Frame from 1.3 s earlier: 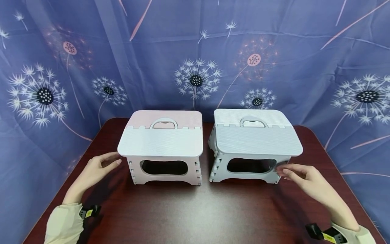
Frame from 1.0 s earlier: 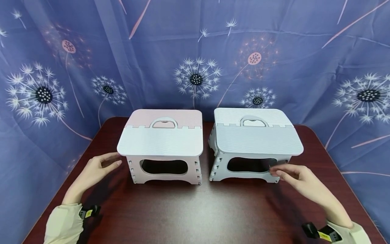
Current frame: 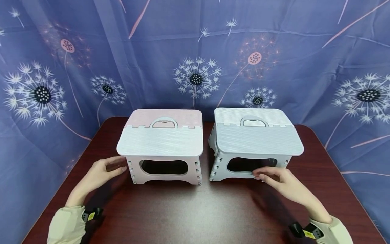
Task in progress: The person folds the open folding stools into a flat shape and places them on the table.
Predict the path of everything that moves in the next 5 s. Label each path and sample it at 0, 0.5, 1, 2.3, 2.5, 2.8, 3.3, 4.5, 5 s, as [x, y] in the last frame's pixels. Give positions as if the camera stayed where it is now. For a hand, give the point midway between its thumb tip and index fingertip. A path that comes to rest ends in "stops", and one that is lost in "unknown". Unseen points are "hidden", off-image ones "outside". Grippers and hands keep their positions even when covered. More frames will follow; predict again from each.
left hand: [128, 163] [130, 165] [130, 166] [132, 168] [132, 168] [130, 169] [133, 170] [135, 171] [137, 171]
right hand: [259, 174] [254, 174] [249, 176] [236, 179] [235, 179] [234, 178] [229, 179] [211, 176] [208, 175]

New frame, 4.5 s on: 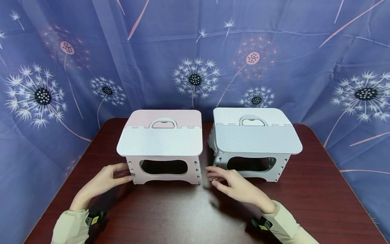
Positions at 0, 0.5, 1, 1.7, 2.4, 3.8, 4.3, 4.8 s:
left hand: [135, 171] [138, 171] [139, 170] [142, 172] [143, 174] stops
right hand: [210, 175] [208, 175] [204, 171] [199, 173] [195, 170] [195, 173] stops

